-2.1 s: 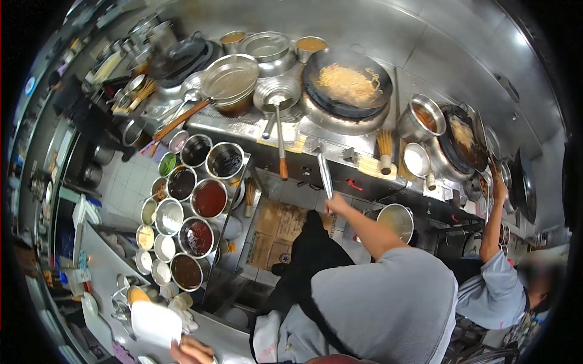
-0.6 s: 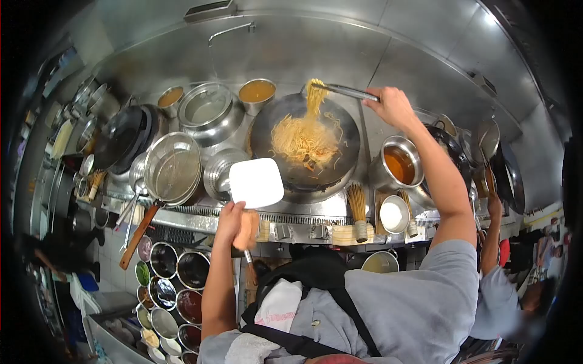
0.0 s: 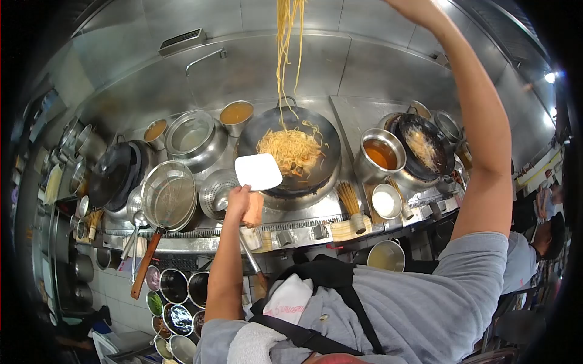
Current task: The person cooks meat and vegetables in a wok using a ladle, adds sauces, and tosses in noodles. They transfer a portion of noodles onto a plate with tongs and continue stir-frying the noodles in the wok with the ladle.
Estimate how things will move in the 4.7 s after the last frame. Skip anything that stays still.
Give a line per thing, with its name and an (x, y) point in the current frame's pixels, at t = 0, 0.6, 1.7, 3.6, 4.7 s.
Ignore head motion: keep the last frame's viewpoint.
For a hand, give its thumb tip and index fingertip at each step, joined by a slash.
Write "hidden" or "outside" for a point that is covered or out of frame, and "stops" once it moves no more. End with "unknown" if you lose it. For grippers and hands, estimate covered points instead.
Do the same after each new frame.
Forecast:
white square plate: (258, 172) (267, 159) (236, 197) (278, 147) (259, 130)
metal tongs: (315, 65) (310, 16) (285, 143) hidden (323, 99)
orange cloth: (253, 208) (261, 202) (246, 240) (276, 187) (252, 178)
portion of noodles: (289, 41) (260, 69) (234, 194) (277, 147) (261, 130)
left hand: (248, 185)/(250, 191) (255, 176)/(258, 178) (232, 218)/(233, 216) (270, 163)/(271, 168) (245, 150)/(251, 155)
right hand: outside (356, 28)/(360, 18) (296, 148)/(302, 142) outside (337, 111)/(339, 104)

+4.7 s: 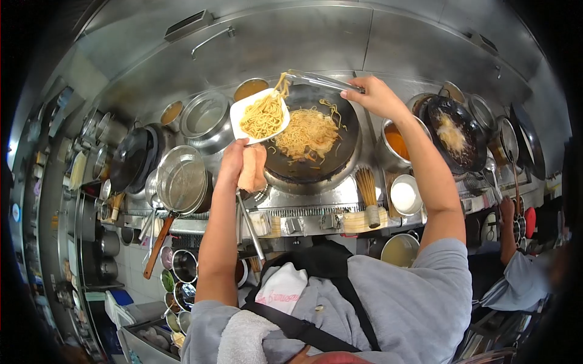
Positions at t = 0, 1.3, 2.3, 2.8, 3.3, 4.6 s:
white square plate: (260, 116) (242, 136) (247, 135) (259, 133) (272, 131) (265, 119)
metal tongs: (326, 82) (303, 131) (304, 18) hidden hidden (336, 126)
orange cloth: (252, 168) (246, 183) (252, 180) (262, 178) (273, 176) (255, 171)
portion of noodles: (261, 116) (242, 137) (249, 137) (260, 134) (273, 132) (268, 121)
left hand: (244, 139)/(252, 144) (232, 158)/(237, 161) (239, 155)/(244, 158) unknown
right hand: (343, 96)/(348, 86) (312, 134)/(317, 132) (330, 23)/(334, 11) unknown

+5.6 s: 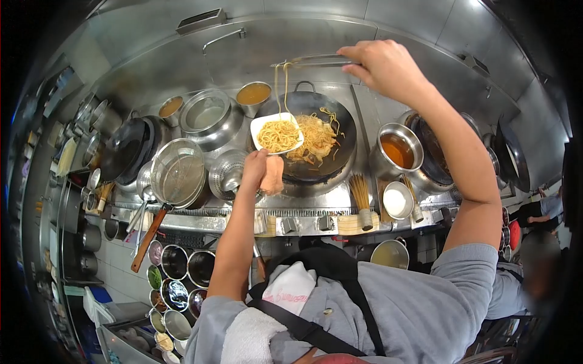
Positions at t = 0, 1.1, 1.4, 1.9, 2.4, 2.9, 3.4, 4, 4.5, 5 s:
white square plate: (277, 134) (252, 149) (259, 148) (280, 139) (292, 146) (238, 207) (223, 349) outside outside outside
metal tongs: (317, 61) (319, 125) (335, 81) (353, 16) (339, 124) hidden hidden hidden hidden hidden
orange cloth: (272, 174) (251, 194) (259, 191) (277, 182) (286, 192) (251, 256) outside outside outside outside
long metal ladle: (256, 248) (256, 248) (256, 248) (256, 248) (256, 248) (256, 248) (256, 248) (256, 248) (243, 266) (247, 266)
portion of noodles: (278, 136) (252, 150) (260, 149) (281, 141) (293, 148) (240, 207) (224, 347) outside outside outside
left hand: (265, 150)/(268, 154) (242, 169)/(245, 171) (249, 168)/(252, 171) (268, 157)/(272, 160) (278, 166)/(281, 168) (235, 236)/(238, 231) outside/(233, 362) outside outside outside
right hand: (348, 72)/(344, 58) (332, 131)/(335, 127) (354, 90)/(355, 81) (386, 33)/(389, 18) (365, 129)/(363, 116) (345, 237)/(346, 225) (295, 228)/(305, 213) (269, 230)/(275, 222) (254, 238)/(256, 244) (259, 236)/(259, 244)

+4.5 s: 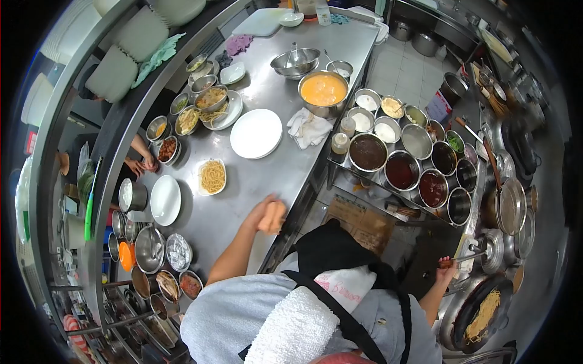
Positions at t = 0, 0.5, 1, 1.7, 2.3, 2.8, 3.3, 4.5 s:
orange cloth: (272, 217) (289, 201) (251, 197) (247, 204) (257, 214) (382, 229) (440, 264) (467, 310)
long metal ladle: (466, 258) (463, 261) hidden hidden hidden (497, 288) (490, 358) (491, 355)
left hand: (271, 193)/(282, 206) (289, 182)/(293, 185) (239, 183)/(223, 178) (239, 189)/(220, 183) (250, 195)/(252, 192) (390, 232)/(403, 217) (451, 252)/(445, 268) (471, 313)/(469, 315)
right hand: (456, 259)/(451, 257) (457, 264)/(450, 260) (433, 240)/(426, 238) (393, 199)/(387, 205) (396, 249)/(393, 254) (459, 266)/(454, 258) (446, 345)/(452, 346) (452, 349)/(453, 352)

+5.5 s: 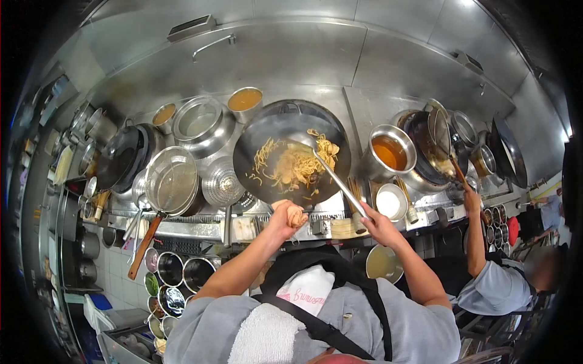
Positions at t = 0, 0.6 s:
orange cloth: (292, 215) (286, 225)
batch of stir-fried noodles: (296, 161) (291, 132)
left hand: (290, 198)/(291, 203) (290, 212)/(293, 214)
right hand: (363, 220)/(361, 200) (358, 210)/(354, 190)

